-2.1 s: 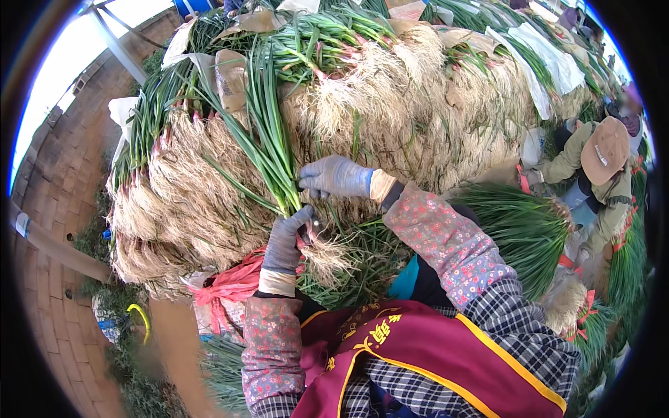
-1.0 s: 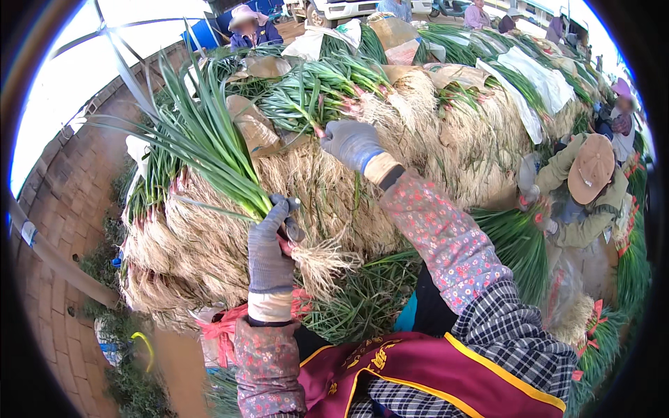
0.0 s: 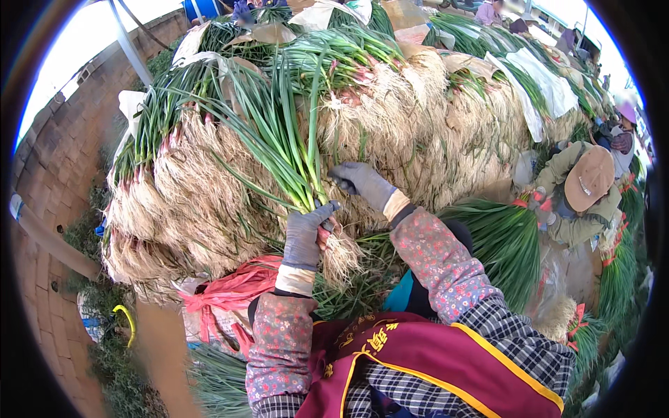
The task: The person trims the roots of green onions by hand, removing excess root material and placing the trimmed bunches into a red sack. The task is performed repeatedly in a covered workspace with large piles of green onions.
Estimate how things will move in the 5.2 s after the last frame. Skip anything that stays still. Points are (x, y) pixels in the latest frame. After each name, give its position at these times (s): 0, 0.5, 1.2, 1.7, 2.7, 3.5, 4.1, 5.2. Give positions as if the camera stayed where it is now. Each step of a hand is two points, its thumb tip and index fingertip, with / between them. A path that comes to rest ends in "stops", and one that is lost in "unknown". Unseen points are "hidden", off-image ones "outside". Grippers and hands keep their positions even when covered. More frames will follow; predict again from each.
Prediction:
bunch of green onions: (295, 176) (304, 173) (300, 169) (283, 129) (269, 131) (276, 129) (272, 153) (285, 167)
left hand: (332, 200)/(330, 213) (342, 202)/(337, 212) (336, 203)/(336, 209) (313, 148)/(321, 155) (306, 143)/(313, 150) (315, 138)/(321, 145) (296, 168)/(301, 182) (307, 190)/(312, 198)
right hand: (335, 167)/(332, 172) (345, 185)/(351, 182) (361, 154)/(356, 165) (337, 101)/(338, 114) (366, 74)/(367, 71) (325, 134)/(333, 131) (323, 129)/(313, 136) (308, 158)/(299, 160)

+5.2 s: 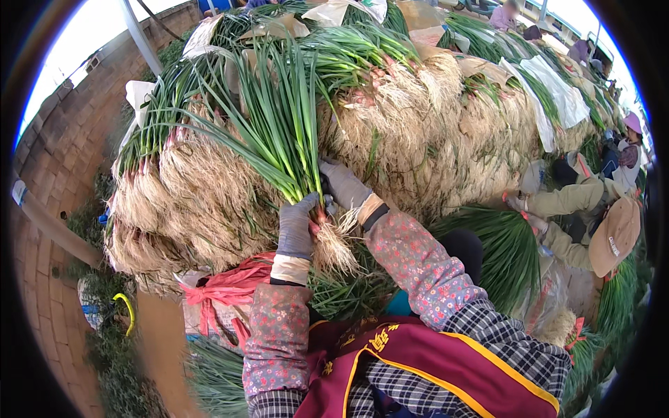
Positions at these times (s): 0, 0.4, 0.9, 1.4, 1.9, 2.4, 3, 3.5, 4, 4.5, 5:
bunch of green onions: (291, 167) (293, 175) (302, 180) (299, 183) (301, 172) (282, 174) (249, 142) (269, 131) (275, 138) (278, 149) (255, 156)
left hand: (312, 192)/(317, 200) (314, 193)/(319, 207) (320, 201)/(329, 206) (319, 205)/(329, 202) (335, 205)/(339, 213) (324, 199)/(331, 191) (298, 166)/(300, 171) (308, 139)/(316, 140) (297, 154)/(306, 153) (304, 165)/(311, 165) (263, 188)/(272, 182)
right hand: (314, 159)/(305, 160) (320, 169)/(319, 181) (325, 172)/(323, 191) (360, 235)/(361, 227) (317, 183)/(321, 173) (363, 205)/(364, 198) (339, 129)/(346, 117) (346, 139)/(349, 126) (363, 128)/(366, 136) (316, 135)/(309, 146) (317, 191)/(317, 166)

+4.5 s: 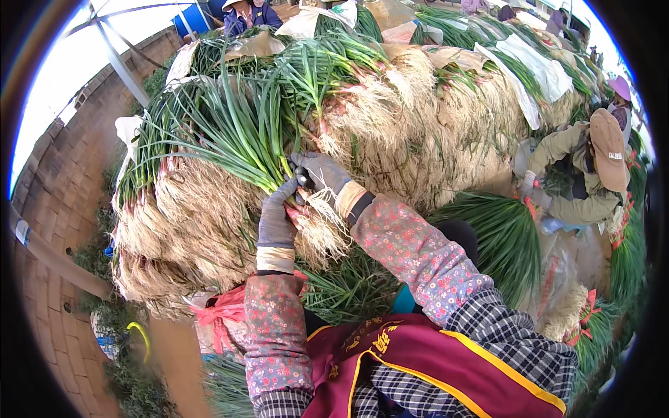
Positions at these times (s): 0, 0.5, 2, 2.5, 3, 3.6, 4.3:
bunch of green onions: (263, 167) (242, 176) (287, 150) (268, 166) (264, 164) (258, 173) (255, 164)
left hand: (289, 179)/(296, 178) (254, 205)/(261, 199) (315, 173)/(321, 177) (296, 184)/(301, 178) (296, 165)/(305, 169) (292, 189)/(300, 189) (288, 178)/(295, 176)
right hand: (298, 149)/(293, 160) (304, 202)/(302, 178) (347, 124)/(343, 126) (322, 148)/(333, 145) (326, 174)/(323, 167) (299, 174)/(297, 177) (298, 138)/(305, 136)

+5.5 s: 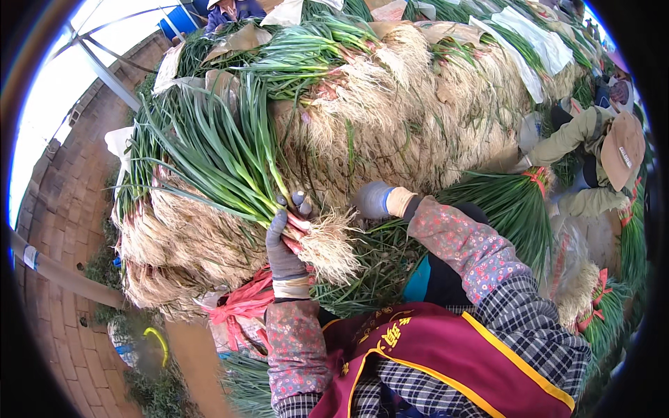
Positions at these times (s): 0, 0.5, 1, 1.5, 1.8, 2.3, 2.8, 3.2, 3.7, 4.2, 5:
bunch of green onions: (253, 190) (269, 186) (306, 164) (270, 93) (104, 225) (218, 386) (305, 399) (300, 396) (308, 396) hidden hidden
left hand: (279, 215)/(285, 199) (309, 203)/(312, 191) (367, 161)/(372, 154) (357, 62)/(397, 53) (108, 173)/(152, 129) (243, 376)/(249, 371) (331, 387)/(334, 383) (324, 392)/(320, 399) (334, 415)/(336, 415) (235, 324)/(232, 321) (327, 158)/(330, 160)
right hand: (351, 216)/(353, 214) (354, 234)/(349, 226) (392, 191)/(379, 192) (398, 174)/(383, 162) (366, 313)/(365, 304) (398, 276)/(400, 269) (406, 272)/(408, 264) (400, 277)/(403, 269) (384, 283)/(384, 275) (318, 208)/(319, 199) (324, 148)/(328, 146)

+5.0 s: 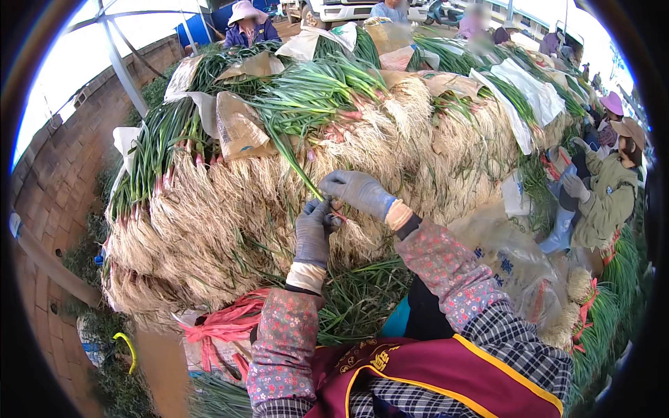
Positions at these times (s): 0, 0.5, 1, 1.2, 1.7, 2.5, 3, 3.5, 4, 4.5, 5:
small bunch of green onions: (305, 180) (286, 202) (276, 190) (288, 193) (301, 206) (293, 226) (252, 206) (238, 176) (295, 206) (314, 209) (299, 226)
left hand: (325, 198)/(328, 200) (298, 216)/(307, 209) (288, 189)/(293, 189) (313, 203)/(310, 211) (323, 217)/(323, 224) (315, 250)/(306, 251) (271, 222)/(284, 206) (269, 170)/(272, 159) (332, 215)/(331, 219) (337, 215)/(339, 223) (320, 240)/(326, 245)
right hand: (324, 188)/(327, 186) (340, 220)/(343, 223) (336, 124)/(350, 128) (326, 219)/(340, 214) (319, 192)/(316, 194) (332, 222)/(331, 231) (353, 108)/(366, 103) (360, 96)/(367, 100) (324, 193)/(330, 180) (350, 168)/(346, 177) (321, 209)/(312, 213)

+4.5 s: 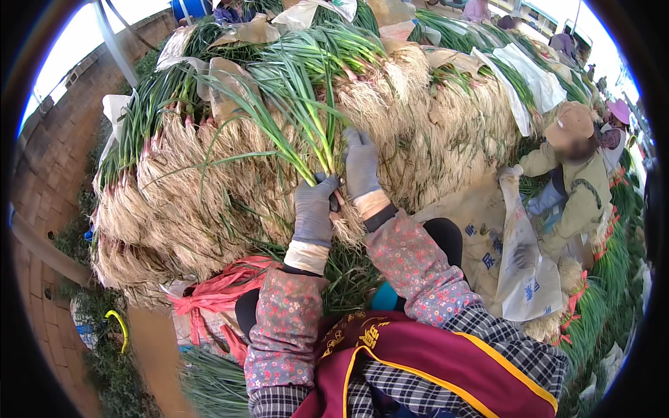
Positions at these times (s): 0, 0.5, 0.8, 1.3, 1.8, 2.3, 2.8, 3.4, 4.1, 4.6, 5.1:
small bunch of green onions: (308, 167) (292, 185) (293, 186) (284, 172) (284, 102) (301, 133) (264, 144) (240, 150) (251, 150) (260, 172) (260, 188)
left hand: (332, 175)/(334, 183) (313, 200)/(320, 205) (315, 199)/(318, 204) (306, 186)/(319, 179) (315, 102)/(321, 104) (333, 147)/(331, 148) (292, 149)/(294, 148) (281, 155)/(276, 155) (285, 157)/(287, 159) (295, 183)/(295, 184) (293, 199)/(293, 205)
right hand: (349, 129)/(344, 138) (316, 168)/(307, 173) (328, 168)/(319, 176) (336, 160)/(338, 165) (340, 106)/(349, 108) (334, 119)/(328, 123) (319, 109)/(322, 98) (294, 145)/(302, 147) (292, 144)/(300, 148) (307, 151)/(297, 153) (330, 216)/(326, 210)

